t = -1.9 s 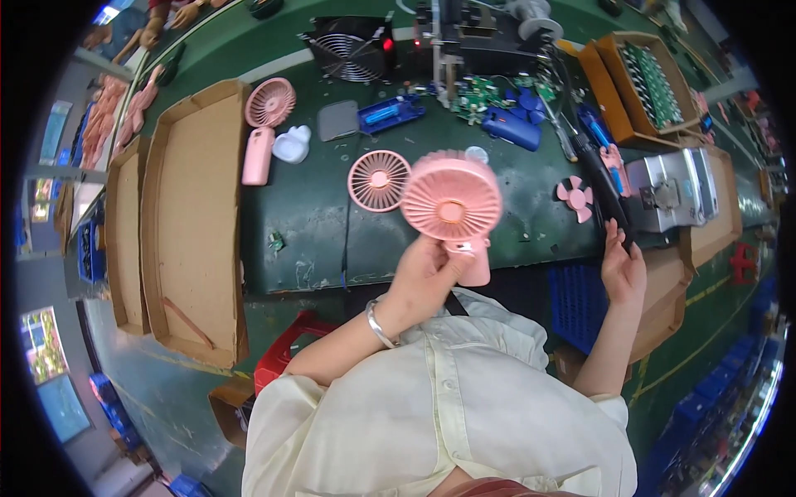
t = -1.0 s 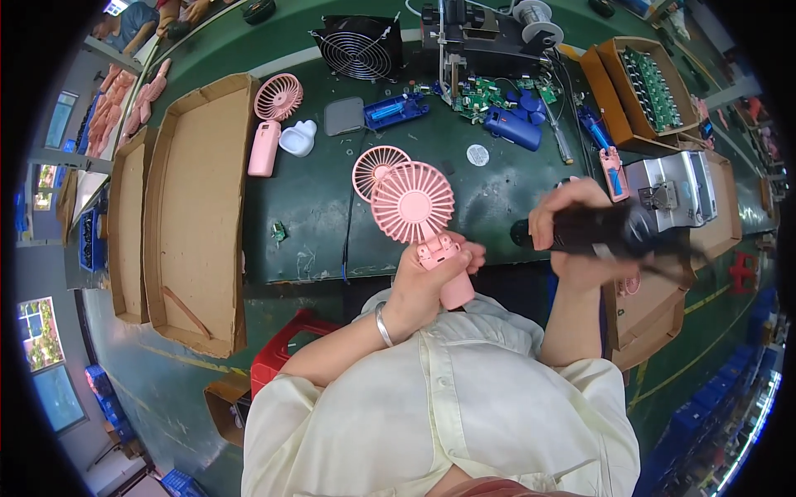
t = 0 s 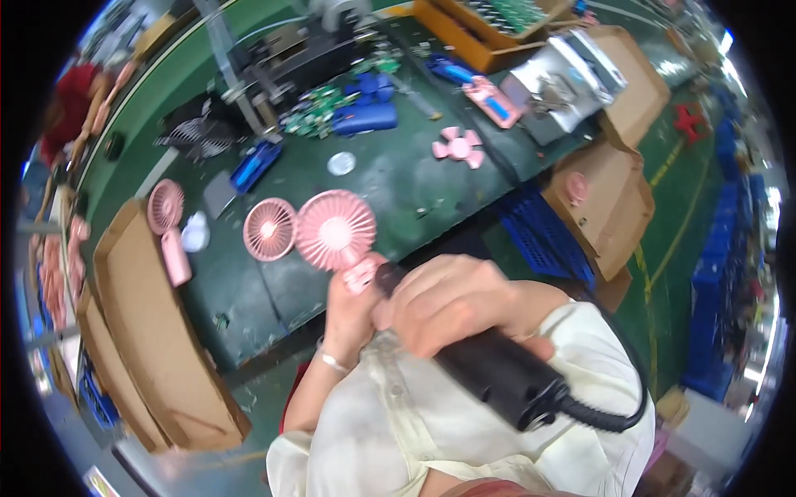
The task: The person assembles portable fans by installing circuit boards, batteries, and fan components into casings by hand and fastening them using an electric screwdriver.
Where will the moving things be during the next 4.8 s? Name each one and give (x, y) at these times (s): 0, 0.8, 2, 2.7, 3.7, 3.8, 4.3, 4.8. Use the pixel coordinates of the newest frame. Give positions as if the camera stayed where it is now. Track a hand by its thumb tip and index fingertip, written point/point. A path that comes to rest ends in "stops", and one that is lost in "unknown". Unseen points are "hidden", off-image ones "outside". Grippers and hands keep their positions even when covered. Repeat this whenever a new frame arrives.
assembled pink handheld fan: (346, 246) (407, 253) (345, 226) (161, 223) (129, 128) stops
black electric screwdriver: (473, 354) (426, 388) (417, 160) (388, 168) stops
pink fan head with grille: (575, 189) (575, 189) (575, 189) (575, 189) (575, 189) (575, 189) (517, 280) (507, 216)
small green circuit board: hidden hidden hidden hidden hidden hidden (596, 230) (566, 216)
left hand: (387, 278)/(384, 260) (416, 289)/(423, 286) (358, 270)/(338, 236) (144, 230)/(154, 198) (457, 256)/(462, 251) (492, 249)/(498, 243) (579, 245)/(579, 232) (568, 222)/(551, 223)
right hand: (561, 348)/(430, 339) (574, 373)/(441, 383) (426, 153)/(408, 175) (387, 216)/(390, 214) (580, 217)/(581, 219) (580, 216)/(579, 218) (594, 234)/(592, 233) (599, 13)/(592, 13)

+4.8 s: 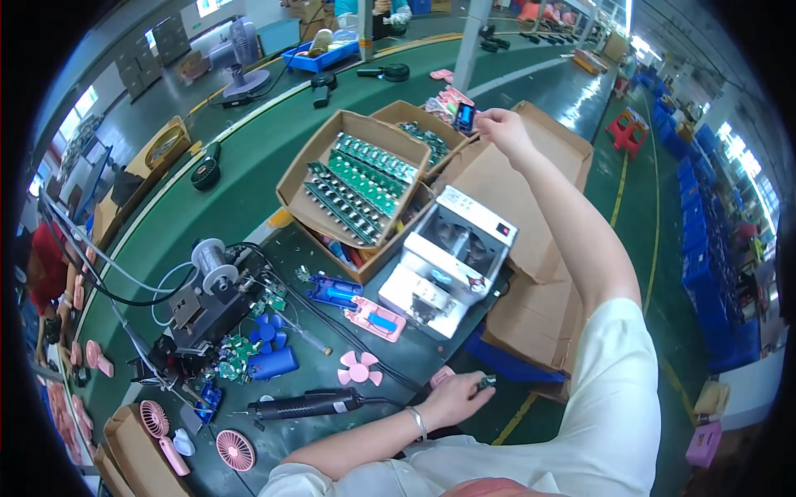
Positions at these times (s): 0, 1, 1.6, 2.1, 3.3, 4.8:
pink fan head with grille: (443, 379) hidden (447, 423) outside (335, 494) outside
pink handle casing with green battery: hidden (449, 87) (454, 286) (327, 450) (286, 448) (286, 456)
small green circuit board: (488, 381) (483, 382) (477, 386) (286, 476) (274, 457) (272, 465)
left hand: (490, 388)/(474, 393) (495, 386)/(479, 393) (491, 389)/(480, 401) (284, 478)/(301, 481) (268, 459)/(278, 460) (268, 465)/(270, 456)
right hand: (480, 120)/(474, 123) (464, 78)/(469, 76) (462, 238)/(450, 222) (314, 429)/(309, 426) (282, 454)/(279, 451) (276, 460)/(282, 458)

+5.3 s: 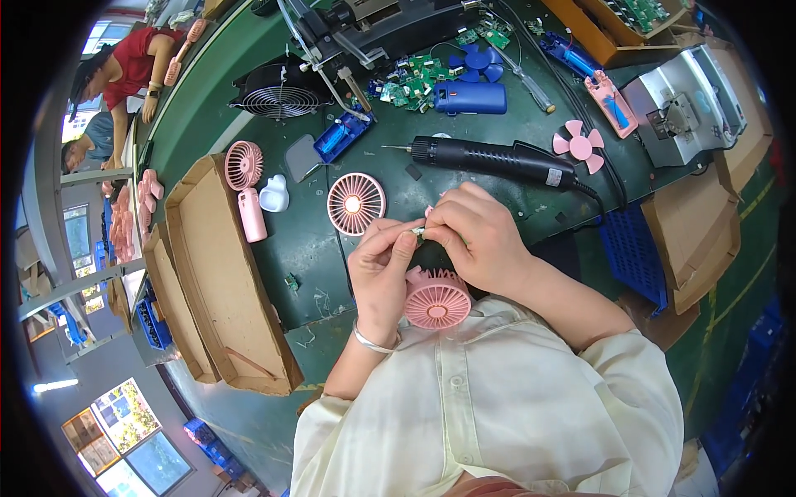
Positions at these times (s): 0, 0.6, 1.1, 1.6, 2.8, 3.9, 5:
pink fan head with grille: (435, 301) (437, 300) (436, 303) (436, 303) (422, 295) (548, 121) (450, 191)
pink handle casing with green battery: (443, 220) (446, 221) (453, 229) (456, 228) (448, 203) (461, 259) (464, 288)
small green circuit board: (419, 234) (424, 235) (422, 235) (426, 226) (449, 223) (476, 256) (510, 275)
left hand: (414, 236)/(418, 222) (422, 237)/(428, 224) (413, 230)/(417, 227) (424, 233)/(422, 230) (426, 311)/(402, 262) (466, 232)/(486, 223) (451, 249)/(476, 249)
right hand: (435, 229)/(442, 226) (432, 233)/(446, 226) (436, 233)/(442, 223) (440, 232)/(440, 219) (455, 232)/(451, 211) (535, 201)/(499, 143) (490, 245)/(496, 250)

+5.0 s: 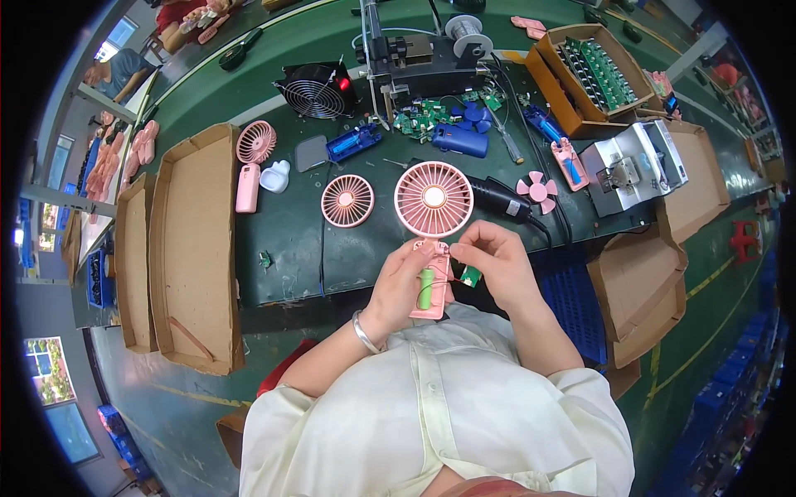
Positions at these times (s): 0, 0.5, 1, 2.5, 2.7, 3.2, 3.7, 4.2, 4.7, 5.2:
pink fan head with grille: (434, 199) (427, 194) (409, 192) (389, 201) (379, 199) (365, 215) (368, 215) (362, 193) (339, 193) (348, 210)
pink handle casing with green battery: (429, 282) (425, 282) (429, 273) (429, 293) (415, 272) (397, 257) (399, 252) (394, 248) (387, 238) (397, 253)
small green circuit board: (470, 276) (466, 272) (425, 288) (419, 254) hidden hidden hidden hidden (384, 227) (381, 229)
pink handle cover: hidden (532, 36) (532, 36) (532, 36) (532, 36) (478, 33) (472, 17) (540, 97) (517, 138) (517, 138)
pink handle cover: hidden (467, 17) (467, 17) (467, 17) (467, 17) (467, 17) (461, 6) (520, 84) (513, 104) (513, 104)
left hand: (425, 244)/(444, 251) (421, 238)/(446, 249) (423, 242)/(447, 232) (407, 251)/(434, 237) (406, 245)/(423, 226) (389, 238)/(402, 232) (389, 234)/(408, 233) (382, 224)/(395, 208) (369, 221)/(385, 200) (387, 235)/(392, 212)
right hand: (457, 247)/(461, 253) (466, 268)/(470, 251) (446, 289)/(439, 278) (439, 283)/(426, 263) (443, 219)/(431, 192) (483, 40)/(481, 19) (475, 28)/(476, 26) (538, 110)/(544, 102) (393, 244)/(394, 234) (433, 210)/(437, 206)

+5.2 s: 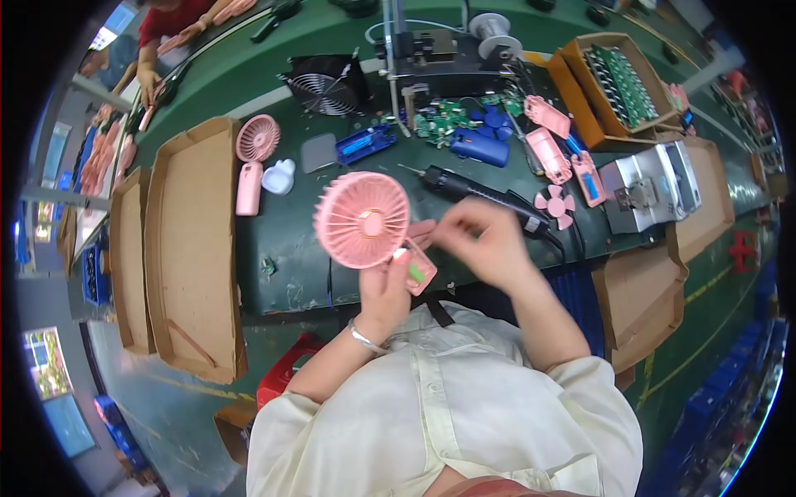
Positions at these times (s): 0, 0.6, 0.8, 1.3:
pink fan head with grille: (364, 220) (351, 196) (359, 196) (341, 206)
pink handle cover: (549, 155) (553, 156) (497, 202) (424, 229)
left hand: (406, 249)/(411, 223) (381, 241)/(398, 215) (389, 238)/(406, 217) (376, 236)/(389, 215)
right hand: (453, 222)/(457, 218) (569, 159)/(576, 134) (507, 216)/(488, 187) (445, 249)/(434, 217)

